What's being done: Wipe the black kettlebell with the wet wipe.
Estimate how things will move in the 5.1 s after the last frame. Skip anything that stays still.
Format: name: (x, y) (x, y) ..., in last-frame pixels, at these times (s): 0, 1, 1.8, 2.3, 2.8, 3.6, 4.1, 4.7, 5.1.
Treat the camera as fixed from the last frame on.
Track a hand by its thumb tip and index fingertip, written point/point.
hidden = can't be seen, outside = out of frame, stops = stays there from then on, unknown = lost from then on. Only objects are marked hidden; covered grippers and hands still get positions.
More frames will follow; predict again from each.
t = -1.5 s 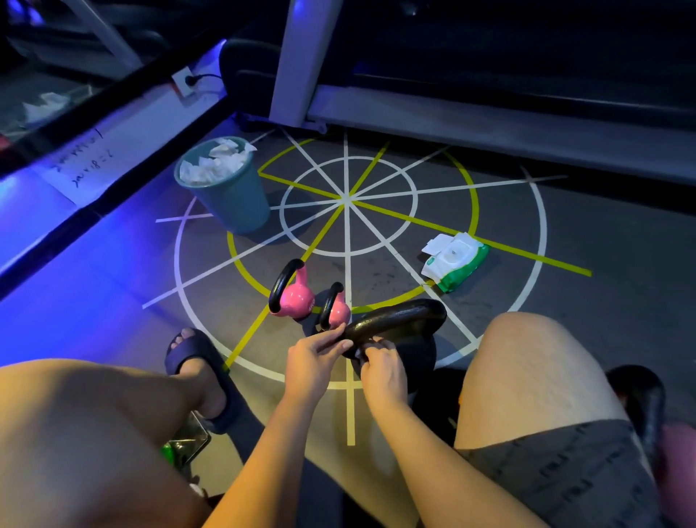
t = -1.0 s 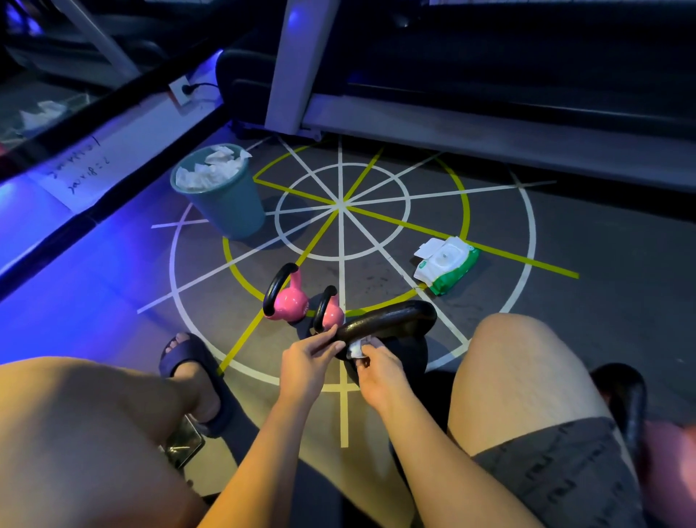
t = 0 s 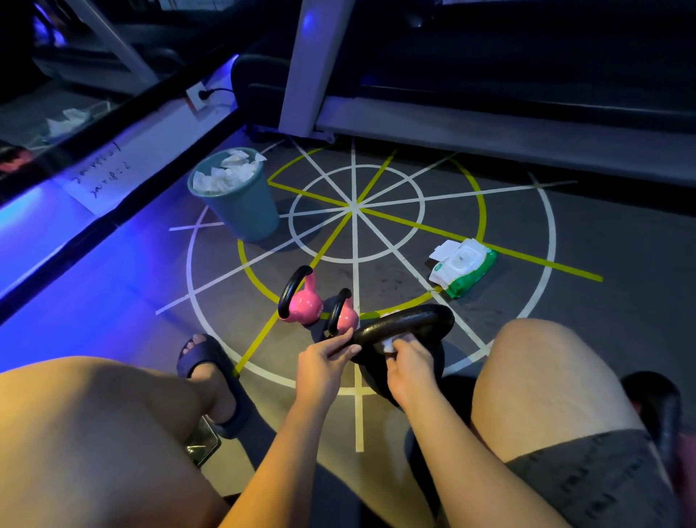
white wet wipe: (391, 344) (384, 349) (375, 354) (410, 340) (427, 336) (429, 341) (414, 349) (411, 343) (408, 340)
left hand: (357, 351)/(350, 333) (358, 348)/(350, 332) (358, 349)/(350, 333) (354, 322)/(357, 341) (387, 317)/(388, 311) (420, 352)/(417, 338) (413, 349)/(415, 346) (423, 342)/(425, 340) (429, 338)/(433, 343)
right hand: (391, 344)/(390, 327) (385, 351)/(384, 338) (368, 355)/(369, 344) (414, 337)/(414, 331) (429, 344)/(430, 341) (435, 334)/(436, 338) (466, 316)/(452, 303) stops

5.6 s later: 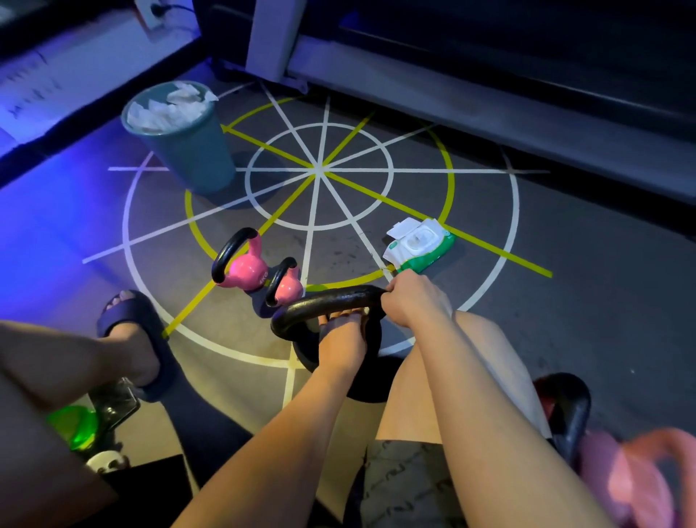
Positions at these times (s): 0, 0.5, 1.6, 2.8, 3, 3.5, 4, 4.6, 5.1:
white wet wipe: (341, 316) hidden (343, 318) (358, 314) (349, 314) (364, 314) (362, 314) hidden hidden
left hand: (357, 324)/(363, 316) (356, 328)/(361, 323) (361, 317)/(362, 316) (349, 319)/(349, 311) (340, 320)/(337, 310) (355, 317)/(354, 311) (371, 320)/(371, 316) (361, 324)/(363, 324) (363, 323)/(364, 319)
right hand: (395, 297)/(390, 287) (393, 290)/(393, 286) (411, 316)/(397, 303) (404, 303)/(396, 297) (403, 300)/(395, 295) (396, 299)/(388, 295) (383, 306)/(369, 281) (393, 288)/(381, 270) (393, 284)/(382, 269)

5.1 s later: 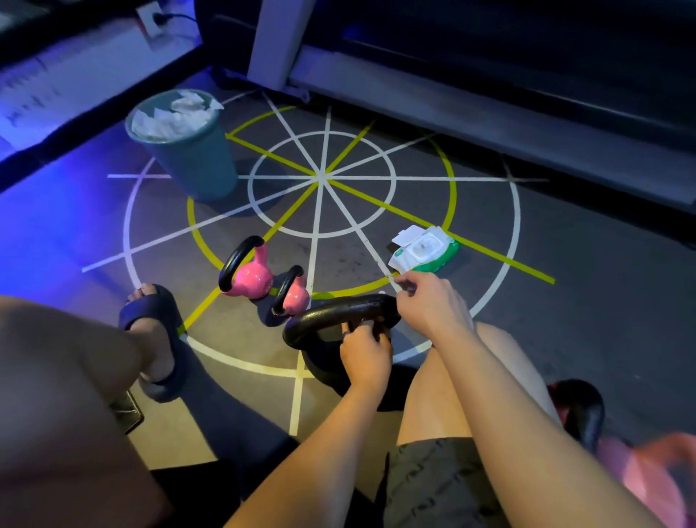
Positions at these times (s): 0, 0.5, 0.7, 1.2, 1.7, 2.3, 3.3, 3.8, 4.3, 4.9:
white wet wipe: hidden (367, 306) (378, 300) (382, 321) (369, 320) (340, 332) (371, 323) (355, 324) (323, 323) (310, 335)
left hand: (374, 332)/(375, 327) (371, 328)/(374, 317) (377, 324)/(384, 322) (375, 327)/(376, 318) (362, 329)/(360, 315) (336, 340)/(339, 333) (303, 326)/(308, 313) (301, 330)/(301, 312) (302, 327)/(300, 311) (303, 325)/(302, 310)
right hand: (407, 292)/(395, 277) (419, 285)/(402, 265) (418, 288)/(400, 269) (411, 292)/(393, 273) (415, 291)/(396, 276) (328, 353)/(323, 356) (369, 325)/(366, 314) (359, 322)/(355, 314) (320, 360)/(319, 351) (314, 338)/(311, 330)

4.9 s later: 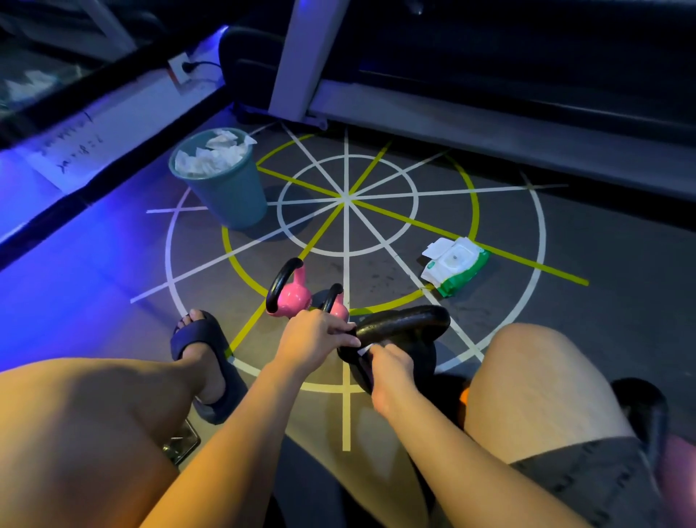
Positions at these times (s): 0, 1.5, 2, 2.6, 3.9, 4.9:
black kettlebell: (395, 347) (408, 357) (408, 357) (408, 357) (408, 357) (404, 340)
white wet wipe: (365, 348) (475, 310) (472, 278) (442, 286) (486, 326) (441, 332)
left hand: (360, 339)/(356, 325) (455, 289)/(450, 296) (435, 247)/(427, 257) (448, 234)/(440, 250) (404, 284)/(395, 298) (391, 299)/(395, 307)
right hand: (369, 351)/(365, 343) (488, 282)/(470, 297) (483, 265)/(472, 273) (458, 287)/(446, 294) (498, 329)/(493, 333) (409, 332)/(419, 320)

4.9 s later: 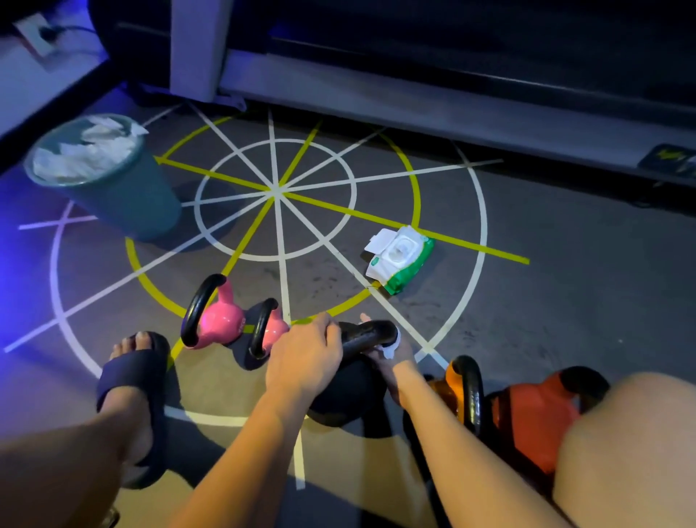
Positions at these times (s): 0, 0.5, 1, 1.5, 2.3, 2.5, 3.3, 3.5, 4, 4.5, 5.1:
black kettlebell: (346, 372) (340, 373) (341, 375) (343, 381) (346, 375) (345, 377) (344, 378) (342, 382) (341, 392) (340, 388) (337, 385)
white wet wipe: (390, 344) (390, 340) (390, 335) (396, 350) (388, 340) (386, 342) (382, 344) (369, 346) (380, 344) (369, 342) (346, 350)
left hand: (328, 321)/(334, 329) (326, 321)/(329, 333) (327, 323)/(331, 335) (329, 324)/(331, 341) (329, 323)/(331, 342) (325, 323)/(326, 346) (327, 324)/(327, 347) (327, 323)/(327, 345) (329, 327)/(333, 331) (313, 323)/(311, 339) (303, 332)/(320, 337)
right hand: (355, 350)/(366, 332) (376, 348)/(364, 323) (357, 351)/(361, 319) (410, 393)/(379, 314) (358, 366)/(357, 331) (368, 355)/(369, 335) (364, 349)/(356, 322) (357, 349)/(351, 328) (385, 367)/(358, 312) (357, 361)/(360, 332) (341, 355)/(349, 336)

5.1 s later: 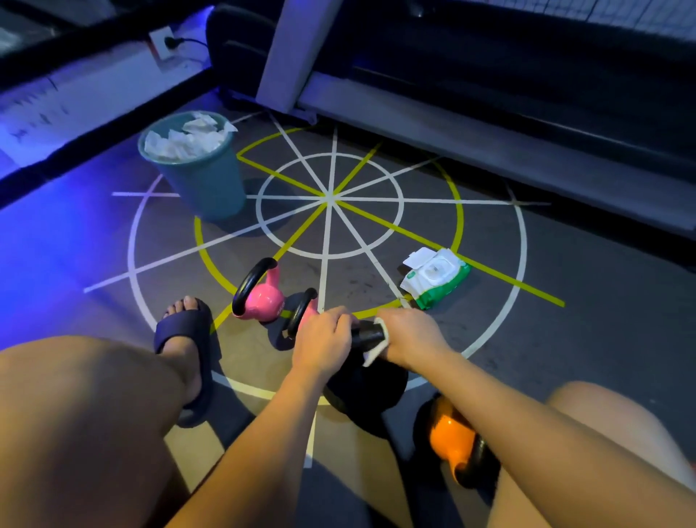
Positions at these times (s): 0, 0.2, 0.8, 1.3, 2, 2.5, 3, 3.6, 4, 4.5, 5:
white wet wipe: (376, 342) (366, 347) (364, 352) (404, 331) (390, 328) hidden hidden (344, 351) (346, 348) (347, 344) (363, 342)
left hand: (342, 317)/(355, 326) (341, 317)/(353, 327) (339, 319)/(356, 323) (322, 315)/(340, 312) (324, 374)/(315, 351) (305, 379)/(318, 347) (287, 377)/(310, 350) (369, 346)/(336, 328) (366, 354)/(352, 305) (360, 359)/(336, 335) (379, 355)/(346, 344)
right hand: (371, 345)/(381, 330) (378, 345)/(372, 326) (358, 369)/(366, 324) (402, 345)/(402, 327) (398, 343)/(393, 327) (349, 351)/(337, 333) (321, 360)/(307, 323) (382, 357)/(380, 323) (386, 347)/(386, 324) stops

